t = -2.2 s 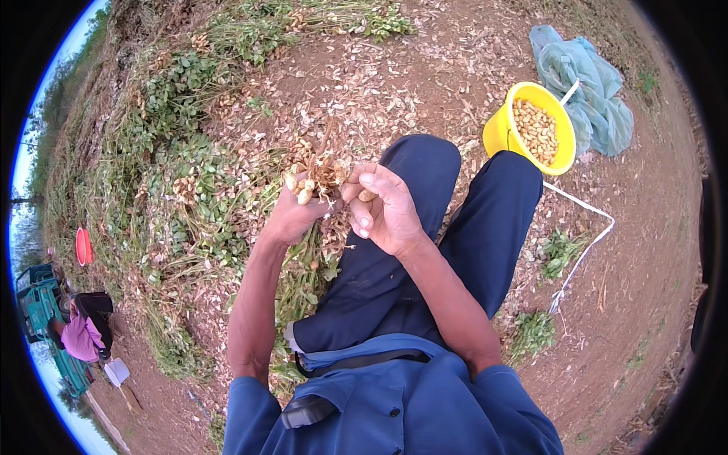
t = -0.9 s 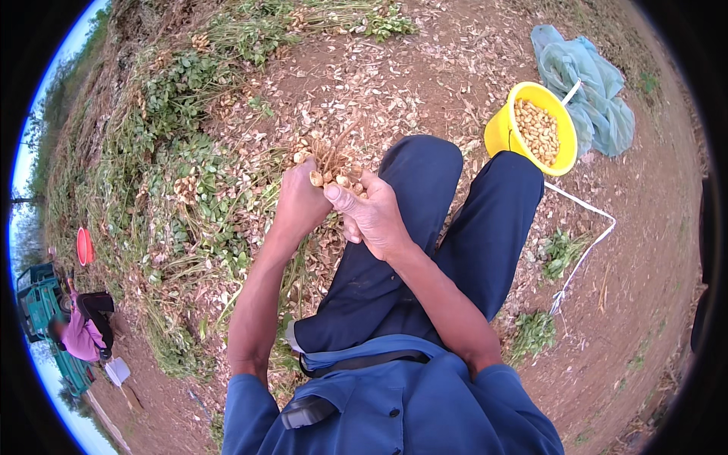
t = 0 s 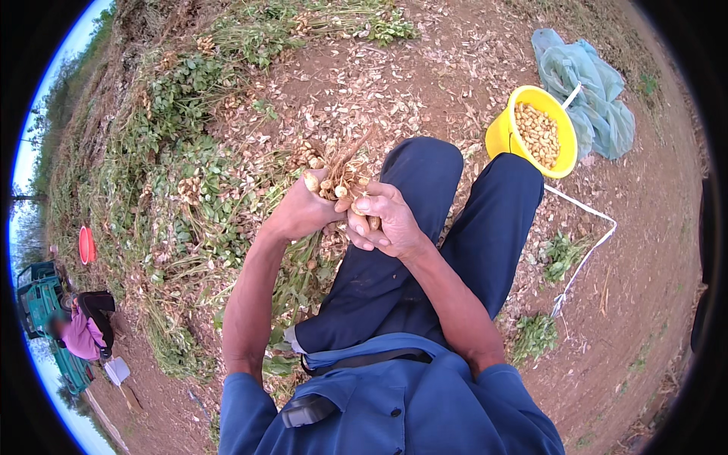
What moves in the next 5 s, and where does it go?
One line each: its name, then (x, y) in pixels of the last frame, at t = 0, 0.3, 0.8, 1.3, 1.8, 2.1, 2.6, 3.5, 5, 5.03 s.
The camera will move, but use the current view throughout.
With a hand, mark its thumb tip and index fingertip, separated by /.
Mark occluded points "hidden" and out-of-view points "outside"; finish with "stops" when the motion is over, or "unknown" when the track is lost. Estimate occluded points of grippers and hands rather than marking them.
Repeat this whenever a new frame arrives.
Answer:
uprooted peanut plant with few pods: (328, 187) (328, 182) (323, 177) (323, 173) (329, 173) (331, 172) (320, 173) (308, 172) hidden hidden
handful of peanut pods: (371, 218) (374, 214) (347, 227) (339, 221) (353, 221) (344, 250) (352, 211) (345, 226) (431, 162) (427, 162)
left hand: (346, 209)/(352, 189) (352, 203)/(357, 186) (322, 186)/(316, 168) (310, 178)/(306, 172) (322, 182)/(317, 170) (341, 189)/(322, 177) (315, 175)/(313, 176) (307, 187)/(297, 177) (319, 380)/(312, 382) (317, 375)/(310, 377)
right hand: (361, 202)/(340, 206) (377, 199)/(349, 196) (346, 202)/(333, 224) (328, 192)/(325, 213) (340, 197)/(337, 214) (321, 232)/(317, 242) (353, 168)/(333, 201) (339, 204)/(325, 213) (440, 137)/(425, 141) (435, 137)/(420, 142)

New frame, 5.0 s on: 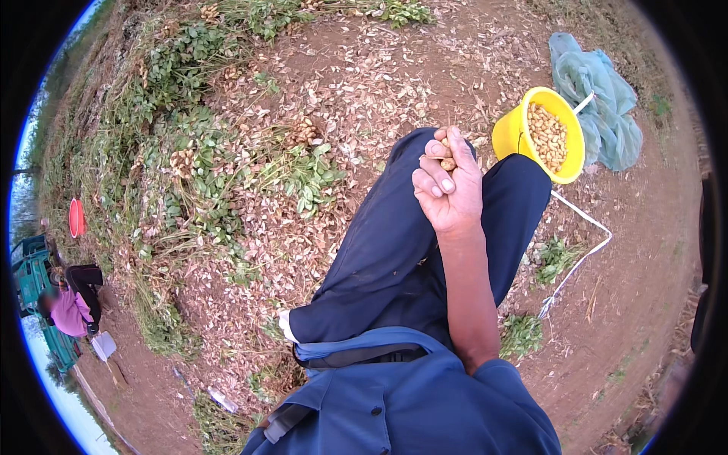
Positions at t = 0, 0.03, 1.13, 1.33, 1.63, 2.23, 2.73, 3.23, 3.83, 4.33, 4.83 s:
uprooted peanut plant with a large pod cluster: (298, 136) (298, 136) (298, 136) (298, 136) (298, 136) (298, 136) (298, 136) (298, 136) (298, 136) (300, 142) (254, 83)
handful of peanut pods: (447, 157) (443, 156) (354, 187) (361, 187) (379, 179) (579, 125) hidden hidden hidden hidden hidden
left hand: (304, 363)/(297, 365) (302, 357)/(295, 359) (336, 184)/(328, 212) (331, 189)/(325, 221) (337, 207)/(335, 225) (318, 286)/(313, 281) (312, 279)/(309, 275) (305, 229)/(302, 229) (275, 142)/(277, 125) (275, 144)/(286, 129) (237, 75)/(242, 61)
right hand: (459, 131)/(444, 134) (454, 131)/(439, 134) (352, 162)/(346, 170) (368, 159)/(358, 168) (390, 150)/(377, 160) (593, 108)/(590, 109) (583, 123)/(581, 126) (567, 128)/(565, 131) (544, 138)/(546, 142) (541, 137)/(541, 138) (538, 136)/(539, 137)

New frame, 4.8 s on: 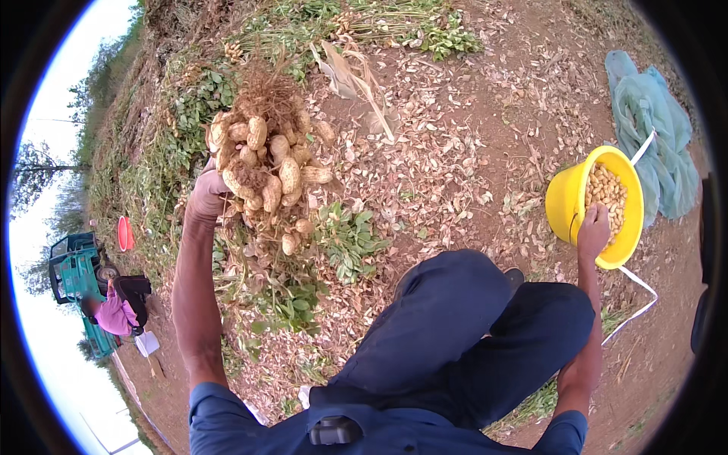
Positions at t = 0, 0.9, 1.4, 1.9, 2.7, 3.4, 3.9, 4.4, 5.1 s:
uprooted peanut plant with a large pod cluster: (264, 182) (402, 241) stops
leafy green peanut sprig: (347, 241) (347, 241) (322, 201) (284, 161) (332, 214) stops
left hand: (241, 181)/(246, 156) (321, 234)/(313, 206) (292, 219)/(290, 215) (239, 170)/(241, 158) (384, 266)/(379, 239) (388, 278)/(393, 253) (359, 311)/(357, 287) (349, 314)/(347, 290) (358, 304)/(357, 278)

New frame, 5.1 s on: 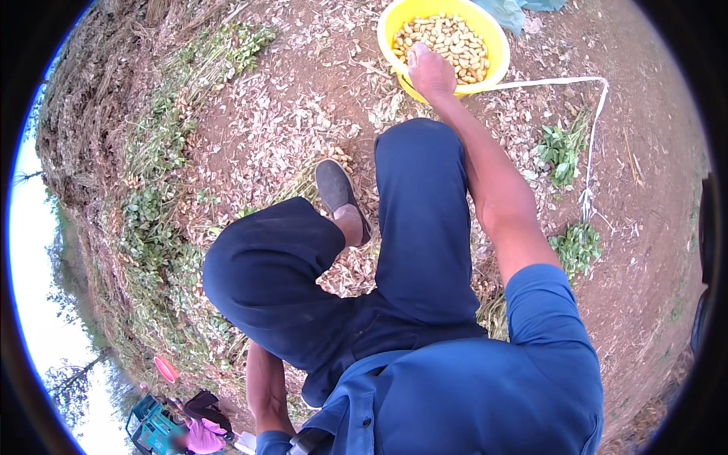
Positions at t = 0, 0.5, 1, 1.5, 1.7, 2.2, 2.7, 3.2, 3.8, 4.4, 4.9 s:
uprooted peanut plant with a large pod cluster: (305, 182) (305, 182) (313, 159) (267, 190) (250, 203) (223, 248) (200, 295) (199, 293) (206, 288) (227, 168) (211, 169)
left hand: (319, 287)/(307, 268) (321, 190)/(309, 166) (306, 188)/(307, 161) (269, 211)/(257, 196) (256, 226)/(242, 211) (235, 255)/(222, 239) (218, 282)/(208, 260) (206, 273)/(206, 252) (244, 244)/(243, 219) (233, 172)/(226, 158) (213, 183)/(202, 156)
right hand: (412, 56)/(418, 57) (421, 58)/(425, 57) (422, 58)/(426, 57) (421, 56)/(426, 57) (421, 55)/(425, 55) (440, 49)/(440, 48) (434, 16)/(433, 18) (364, 94)/(367, 86) (199, 219)/(205, 203) (275, 101)/(284, 95) (313, 98)/(313, 89)

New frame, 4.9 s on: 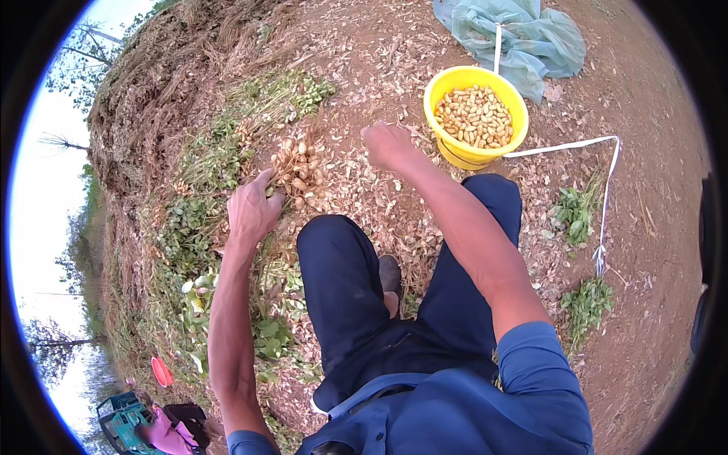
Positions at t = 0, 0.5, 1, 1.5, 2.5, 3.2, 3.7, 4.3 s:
uprooted peanut plant with a large pod cluster: (291, 176) (296, 171) (299, 152) (304, 172) (304, 179) (293, 176) (288, 163) (295, 166)
left hand: (278, 196)/(271, 173) (282, 192)/(276, 160) (312, 169)/(295, 137) (283, 183)/(295, 150) (290, 190)/(296, 160) (300, 184)/(299, 163) (305, 170)/(302, 152) (305, 176)/(305, 160)
right hand: (367, 147)/(368, 140) (299, 151)/(305, 148) (303, 128)/(308, 133) (313, 139)/(317, 137) (306, 157)/(308, 160) (313, 138)/(306, 138) (298, 151)/(305, 142) (309, 151)/(310, 145)

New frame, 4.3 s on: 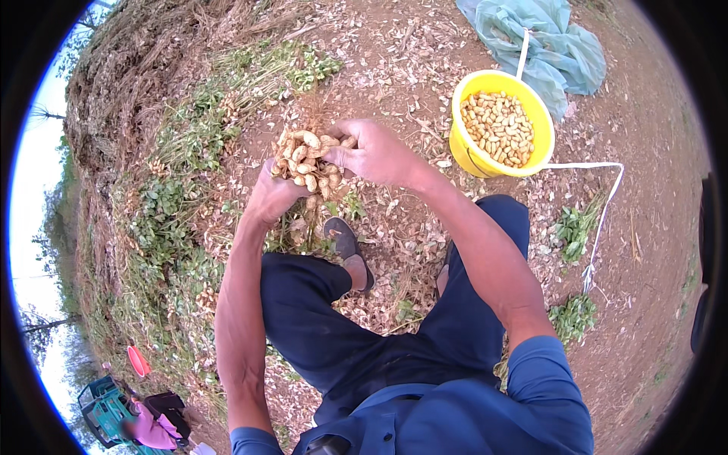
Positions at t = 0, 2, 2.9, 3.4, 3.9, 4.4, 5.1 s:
uprooted peanut plant with a large pod cluster: (305, 168) (303, 149) (307, 157) (309, 172) (315, 169) (278, 151) (267, 168)
handful of peanut pods: hidden (350, 173) (350, 171) (350, 169) (357, 170) (352, 176) (501, 105)
left hand: (318, 182)/(316, 160) (310, 154)/(290, 152) (329, 160)/(328, 143) (328, 172)/(328, 148) (328, 167)/(329, 146) (306, 156)/(299, 138) (285, 174)/(282, 156)
right hand: (328, 153)/(326, 143) (346, 188)/(353, 195) (339, 160)/(339, 133) (345, 160)/(337, 159) (349, 157)/(348, 158) (344, 173)/(356, 188) (506, 80)/(500, 89)

